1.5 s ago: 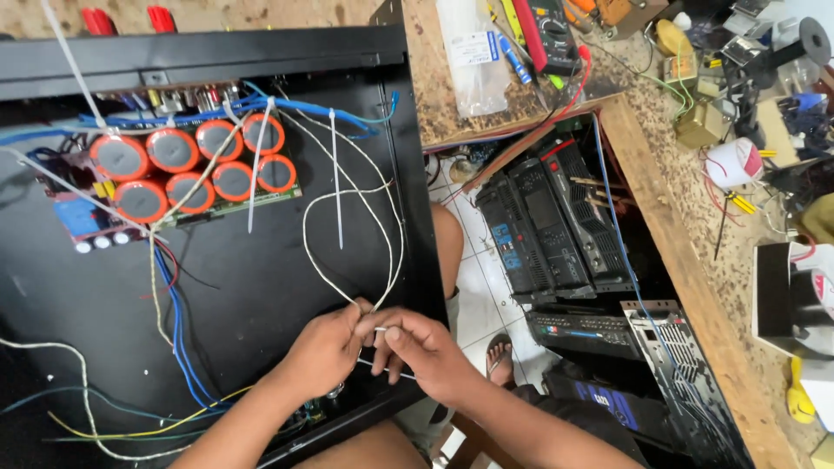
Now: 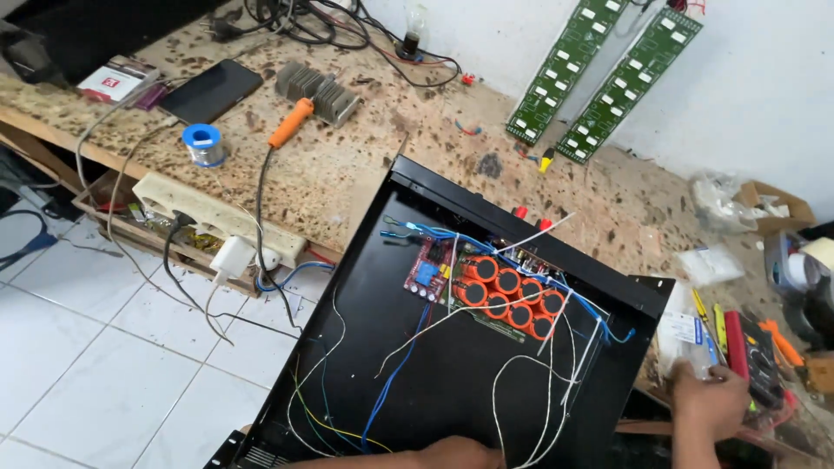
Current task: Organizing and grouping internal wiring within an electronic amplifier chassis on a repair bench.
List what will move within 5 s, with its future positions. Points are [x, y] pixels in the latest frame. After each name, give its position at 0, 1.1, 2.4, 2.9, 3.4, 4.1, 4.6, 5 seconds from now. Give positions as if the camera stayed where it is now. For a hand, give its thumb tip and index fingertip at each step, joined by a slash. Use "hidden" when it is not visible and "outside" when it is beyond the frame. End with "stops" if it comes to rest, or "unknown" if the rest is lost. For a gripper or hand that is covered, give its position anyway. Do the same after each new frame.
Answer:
clear bag of cable ties: [680, 332] [680, 330] [668, 385] [746, 463] [521, 458] [498, 464] [498, 447] [499, 441]
bundle of white wires: [524, 449] [555, 461] [563, 444] stops
left hand: outside/[517, 458] outside [499, 457]/outside outside outside outside outside outside
right hand: [683, 361]/[707, 371] [678, 357]/[689, 378] [676, 392]/[666, 390] outside outside outside outside outside

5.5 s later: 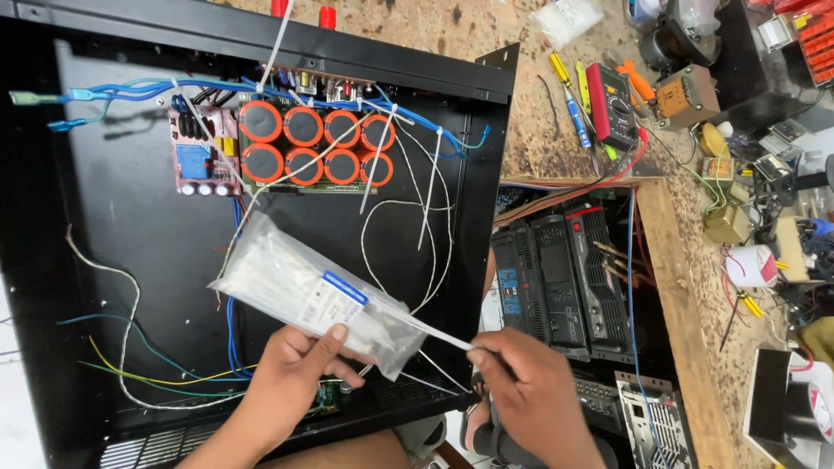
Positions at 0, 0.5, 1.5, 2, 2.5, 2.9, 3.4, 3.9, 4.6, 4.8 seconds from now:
clear bag of cable ties: [319, 297] [345, 303] [634, 42] [567, 91] [559, 113] stops
bundle of white wires: [417, 302] [417, 302] [417, 302] [417, 302] [417, 302] [417, 302] [417, 302] [437, 337] [434, 319] [444, 318]
white cable tie: hidden hidden hidden hidden hidden hidden [631, 193] [531, 346] [429, 344] [427, 335]
small bunch of white cable ties: [437, 334] [427, 398] [580, 80] [546, 99] [518, 113] stops
left hand: [344, 329]/[368, 343] [373, 344]/[386, 381] unknown
right hand: [475, 353]/[469, 356] [485, 365]/[481, 372] [612, 98]/[611, 97] [544, 131]/[545, 139] [516, 107]/[510, 124] [538, 96]/[533, 111] [607, 200]/[594, 205] [512, 352]/[508, 344] [397, 342]/[397, 336] [401, 328]/[401, 331]

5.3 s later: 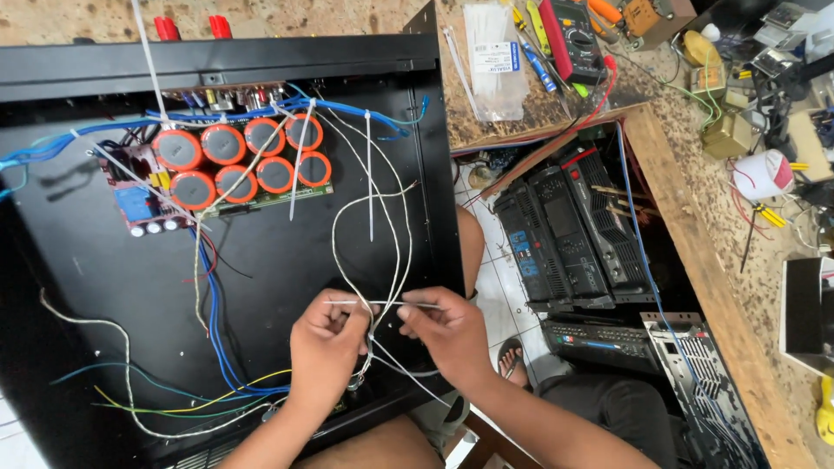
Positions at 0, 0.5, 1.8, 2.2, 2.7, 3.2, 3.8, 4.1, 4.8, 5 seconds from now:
bundle of white wires: [380, 313] [386, 318] [389, 303] [392, 290] [398, 287] [396, 297] [406, 290] [401, 296] [395, 288] [399, 286]
white cable tie: [380, 304] [374, 302] [398, 298] [402, 304] [405, 303] [409, 312] [433, 282] [430, 281] [409, 325] [417, 325]
left hand: [362, 306]/[369, 314] [362, 305]/[361, 323] [371, 305]/[387, 282] [379, 306]/[393, 283] [384, 312]/[403, 290] [396, 313]/[395, 314] [382, 310]/[396, 290] [393, 319]/[404, 307] [400, 304]/[404, 290] [404, 309]/[406, 293]
right hand: [402, 311]/[402, 299] [399, 309]/[400, 321] [430, 302]/[414, 298] [416, 315]/[421, 289] [406, 314]/[410, 288] [420, 307]/[429, 290] [458, 275]/[474, 261] [460, 271]/[470, 259] [425, 297]/[396, 278] [405, 289]/[414, 271]

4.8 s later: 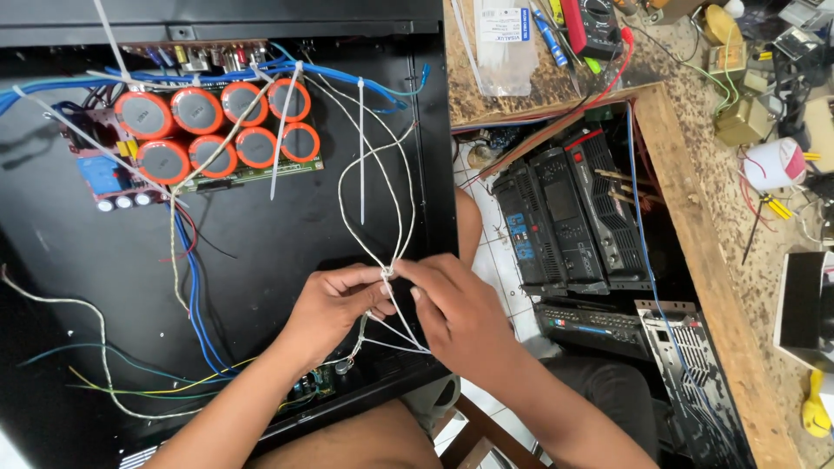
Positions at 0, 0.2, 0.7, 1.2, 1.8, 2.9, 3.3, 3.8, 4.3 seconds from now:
bundle of white wires: [388, 270] [392, 267] [399, 263] [393, 261] [388, 260] [390, 254] [394, 248] [374, 240] [377, 252]
white cable tie: [401, 310] [410, 310] [419, 312] [396, 319] [369, 300] [356, 301] [369, 311] [385, 286] [393, 278]
left hand: [392, 287]/[398, 273] [397, 292]/[400, 275] [392, 287]/[402, 276] [389, 270]/[398, 262] [384, 267]/[400, 271] [394, 261]/[385, 288] [397, 255]/[402, 263] [381, 245]/[373, 275] [385, 259]/[395, 250]
right hand: [419, 282]/[389, 261] [398, 272]/[409, 253] [410, 260]/[408, 247] [409, 261]/[415, 254] [394, 262]/[388, 254] [365, 292]/[358, 310] [366, 301]/[366, 308] [395, 299]/[375, 294] [397, 280]/[395, 302]

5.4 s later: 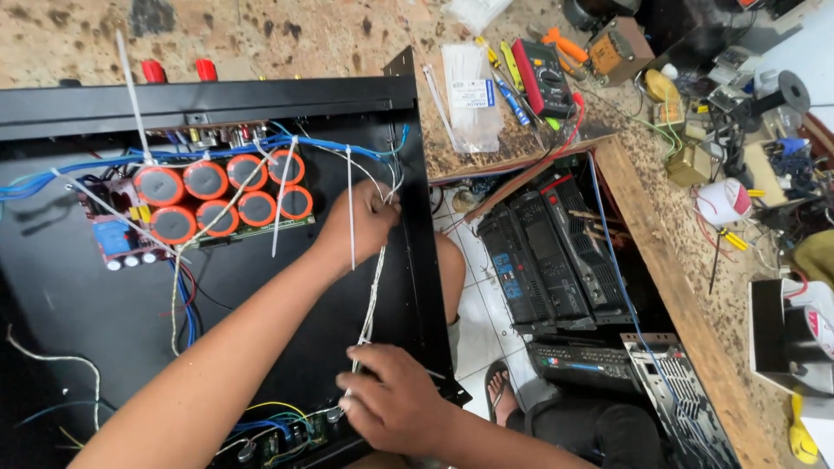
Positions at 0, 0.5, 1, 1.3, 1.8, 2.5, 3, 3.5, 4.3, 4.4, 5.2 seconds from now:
bundle of white wires: [378, 276] [340, 294] [334, 315] [346, 303] [357, 299] [378, 304] [363, 287] [355, 292] [349, 292] [349, 287] [341, 297]
left hand: [389, 209]/[396, 208] [366, 205]/[365, 196] [356, 212]/[353, 205] [334, 218]/[342, 209] [354, 197]/[359, 190] [351, 209]/[348, 213] [339, 236]/[331, 215] [346, 264]/[323, 239] [343, 262]/[328, 243] [344, 259]/[327, 242] [331, 252]/[326, 255]
right hand: [346, 398]/[342, 378] [342, 371]/[332, 331] [338, 372]/[327, 325] [347, 365]/[339, 333] [350, 361]/[348, 341] [373, 218]/[372, 192] [345, 184]/[358, 168] [346, 187]/[372, 168] [457, 122]/[459, 118] [441, 94]/[444, 90] [475, 48]/[464, 43]

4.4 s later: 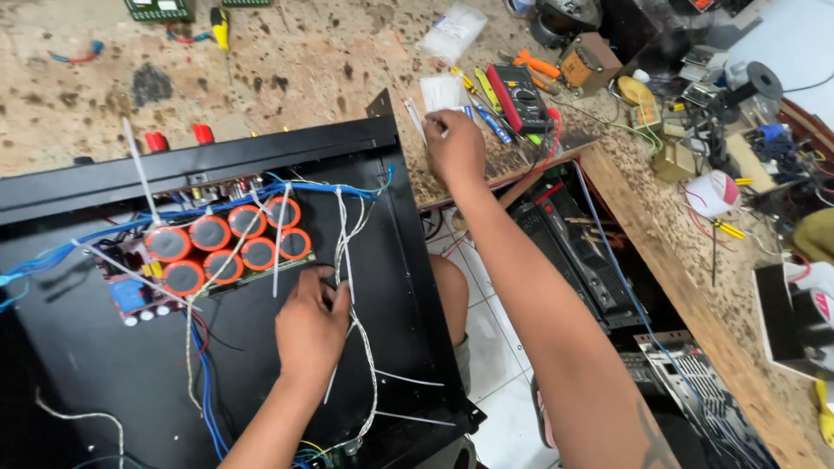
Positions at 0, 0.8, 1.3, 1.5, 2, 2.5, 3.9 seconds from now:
bundle of white wires: [354, 317] [348, 327] [345, 327] [346, 326] [341, 326] [341, 326] [334, 346]
white cable tie: hidden hidden [416, 286] [359, 291] [345, 293] [343, 281] [334, 312]
left hand: [348, 290]/[331, 275] [335, 284]/[330, 288] [340, 296]/[343, 286] [341, 299]/[342, 282] [314, 318]/[319, 308] [320, 313]/[335, 296] [331, 317]/[331, 315]
right hand: [425, 125]/[427, 121] [450, 82]/[440, 78] [465, 263]/[467, 250] [393, 277]/[396, 265] [372, 288]/[374, 282] [374, 290]/[366, 276] [346, 303]/[344, 300]

